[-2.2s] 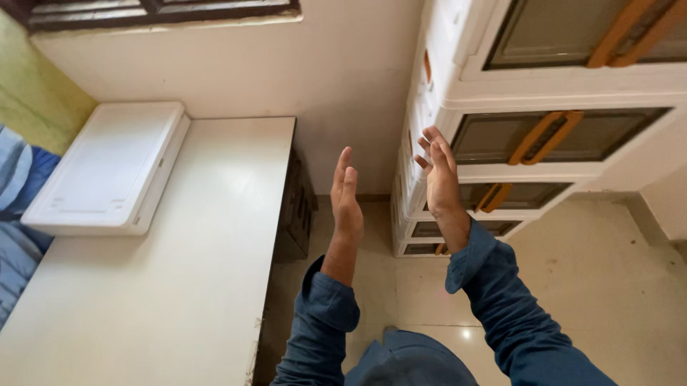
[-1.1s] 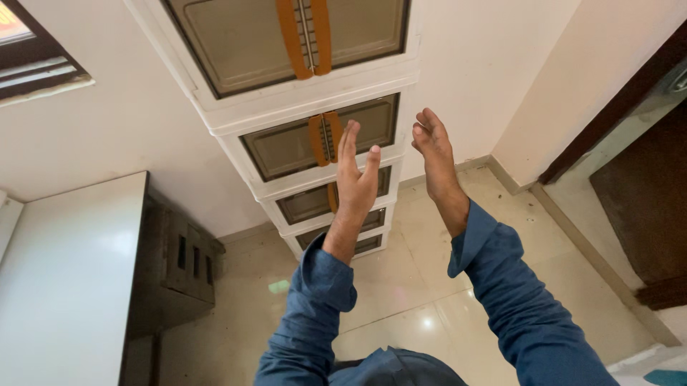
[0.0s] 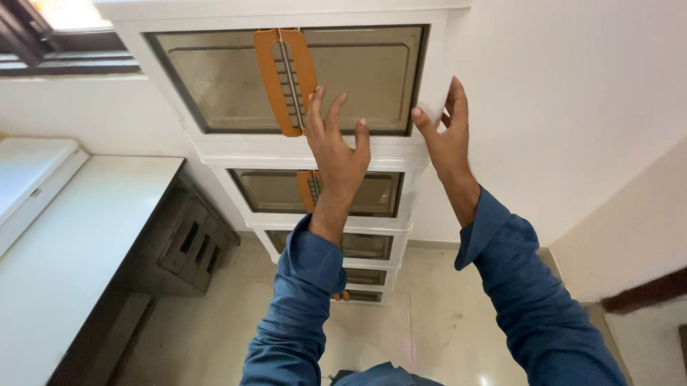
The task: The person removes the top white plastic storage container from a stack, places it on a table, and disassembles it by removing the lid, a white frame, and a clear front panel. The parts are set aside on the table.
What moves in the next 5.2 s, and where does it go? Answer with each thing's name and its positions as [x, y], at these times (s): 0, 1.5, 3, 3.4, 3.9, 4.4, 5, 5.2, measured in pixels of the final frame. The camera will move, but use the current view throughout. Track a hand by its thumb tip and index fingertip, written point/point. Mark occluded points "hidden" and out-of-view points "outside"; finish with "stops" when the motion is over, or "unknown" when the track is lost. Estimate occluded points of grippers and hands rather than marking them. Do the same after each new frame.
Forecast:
left hand: [362, 121]/[343, 95] [246, 103]/[244, 86] [261, 47]/[236, 8] [275, 82]/[235, 16] [273, 82]/[241, 22] [347, 80]/[333, 30] [340, 33]/[311, 17] [348, 33]/[324, 17]
right hand: [415, 109]/[455, 77] [264, 93]/[272, 79] [362, 60]/[389, 22] [358, 91]/[383, 35] [355, 92]/[383, 35] [356, 86]/[381, 41] [458, 58]/[461, 35] [422, 68]/[426, 48]

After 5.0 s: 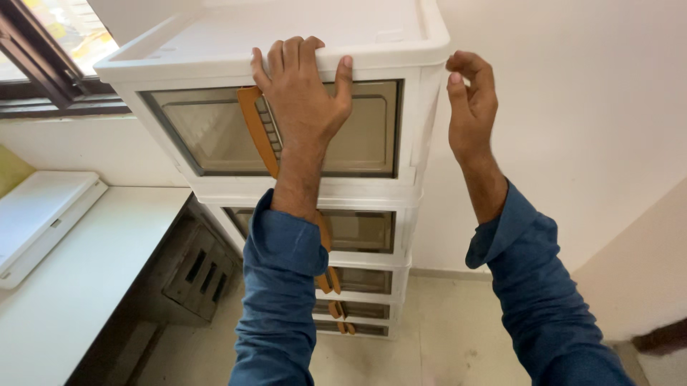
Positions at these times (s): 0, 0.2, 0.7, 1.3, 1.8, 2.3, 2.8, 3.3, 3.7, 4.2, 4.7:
white plastic storage container with clear doors and orange handles: [284, 102] [284, 102] [284, 102] [284, 102] [284, 102] [199, 141] [202, 133] [201, 131] [207, 131] [205, 124] [224, 111]
white plastic container lid: [295, 27] [295, 27] [295, 27] [295, 27] [295, 27] [172, 62] [174, 52] [169, 48] [177, 42] [170, 39] [165, 8]
left hand: [345, 61]/[320, 49] [352, 60]/[331, 48] [347, 86]/[324, 60] [236, 121]/[215, 88] [175, 143]/[138, 113] [223, 121]/[164, 90] [220, 112]/[164, 82] [196, 115]/[139, 99] [178, 118]/[124, 121] [174, 133]/[106, 108] [77, 90]/outside
right hand: [454, 74]/[455, 54] [424, 86]/[426, 68] [370, 87]/[376, 69] [283, 105]/[284, 88] [245, 106]/[253, 98] [268, 60]/[241, 82] [231, 47]/[222, 75] [226, 47]/[226, 77] [239, 65]/[238, 75] [230, 69]/[230, 69] [225, 33]/[224, 27]

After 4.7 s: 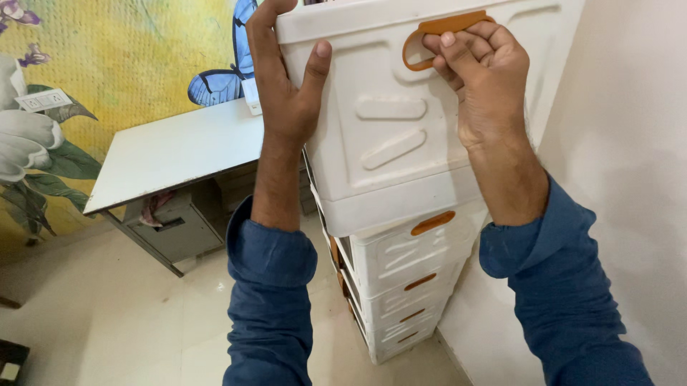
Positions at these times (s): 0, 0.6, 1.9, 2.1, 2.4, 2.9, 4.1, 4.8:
white plastic storage container with clear doors and orange handles: [419, 96] [407, 135] [389, 220] [389, 266] [321, 341] outside outside [28, 167]
white plastic container lid: [397, 11] [395, 67] [382, 213] [377, 305] outside outside outside outside
left hand: [324, 47]/[292, 9] [351, 122]/[322, 93] [318, 194]/[227, 173] [311, 226]/[187, 233] [187, 307]/[85, 326] outside outside outside
right hand: [449, 37]/[457, 31] [469, 101]/[461, 105] [390, 173]/[409, 142] [365, 204]/[397, 172] [306, 258]/[330, 222] [152, 352]/[149, 314] outside [43, 158]/[37, 137]

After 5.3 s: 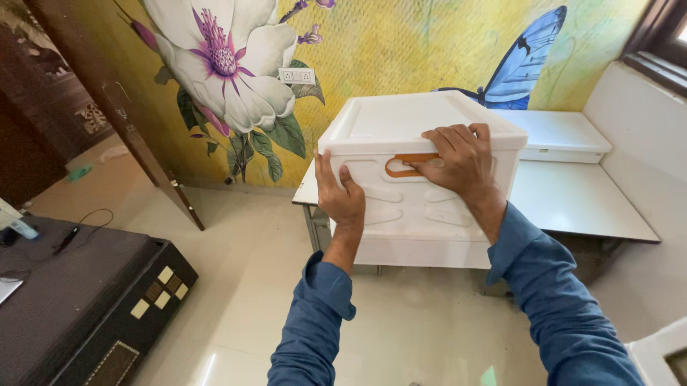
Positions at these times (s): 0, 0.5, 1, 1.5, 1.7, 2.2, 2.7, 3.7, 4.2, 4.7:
white plastic storage container with clear doors and orange handles: [421, 177] [425, 118] [419, 107] [414, 103] [412, 104] [416, 112] [419, 113] [442, 114] [440, 120] [421, 120]
white plastic container lid: [416, 120] [419, 78] [416, 78] [413, 78] [412, 82] [416, 94] [419, 96] [441, 99] [440, 104] [426, 106]
left hand: [341, 163]/[325, 150] [367, 111]/[356, 104] [373, 104]/[364, 99] [376, 113]/[371, 97] [377, 122]/[373, 106] [384, 140]/[384, 126] [388, 138]/[386, 125] [446, 146]/[442, 131] [431, 133]/[427, 127] [423, 146]/[431, 131]
right hand: [407, 159]/[427, 139] [415, 104]/[427, 90] [414, 102]/[422, 90] [413, 106]/[421, 94] [412, 114]/[420, 104] [421, 138]/[425, 128] [422, 140]/[428, 130] [460, 132]/[469, 126] [455, 141]/[487, 135] [462, 140]/[487, 128]

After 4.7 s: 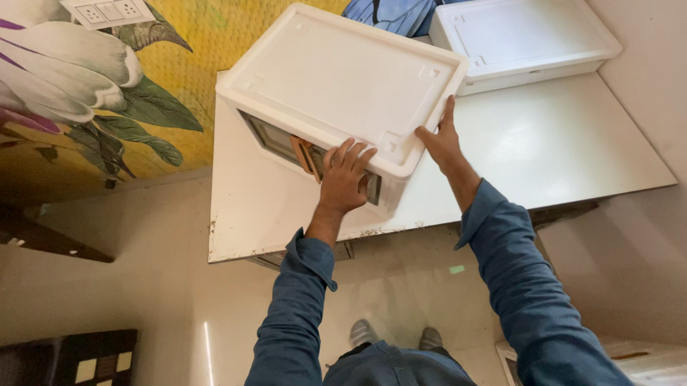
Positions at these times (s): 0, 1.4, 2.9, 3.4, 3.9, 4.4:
white plastic storage container with clear doors and orange handles: [346, 116] [349, 71] [355, 47] [354, 45] stops
white plastic container lid: [346, 86] [345, 37] [350, 17] [348, 13] [347, 10] outside
left hand: [366, 178]/[373, 151] [402, 86]/[407, 63] [365, 78]/[355, 63] [351, 78]/[345, 66] [347, 71]/[343, 57] [345, 64]/[346, 41]
right hand: [420, 131]/[454, 97] [431, 35]/[441, 9] [380, 59]/[381, 54] [362, 75]/[359, 60] [361, 66]/[357, 51] [357, 56]/[354, 41]

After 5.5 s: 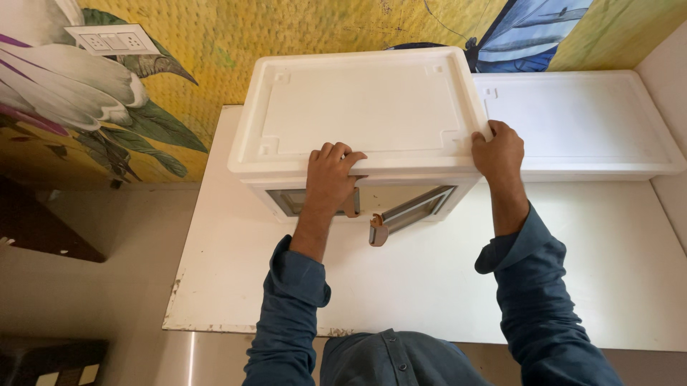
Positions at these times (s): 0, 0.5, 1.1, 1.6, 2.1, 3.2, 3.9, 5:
white plastic container lid: [362, 109] [359, 108] [359, 108] [361, 110] [353, 117] [363, 127] [359, 119] [353, 124]
left hand: [353, 175]/[363, 158] [345, 170]/[360, 155] [344, 161]/[358, 152] [346, 174]/[357, 156] [337, 174]/[333, 166] [263, 103]/[251, 98] [258, 97]/[248, 91] [249, 152]/[243, 151]
right hand: [476, 135]/[488, 126] [476, 129]/[486, 120] [475, 124]/[485, 116] [471, 128]/[482, 122] [455, 140]/[473, 120] [272, 74]/[269, 52] [263, 63]/[266, 57] [262, 96]/[254, 84]

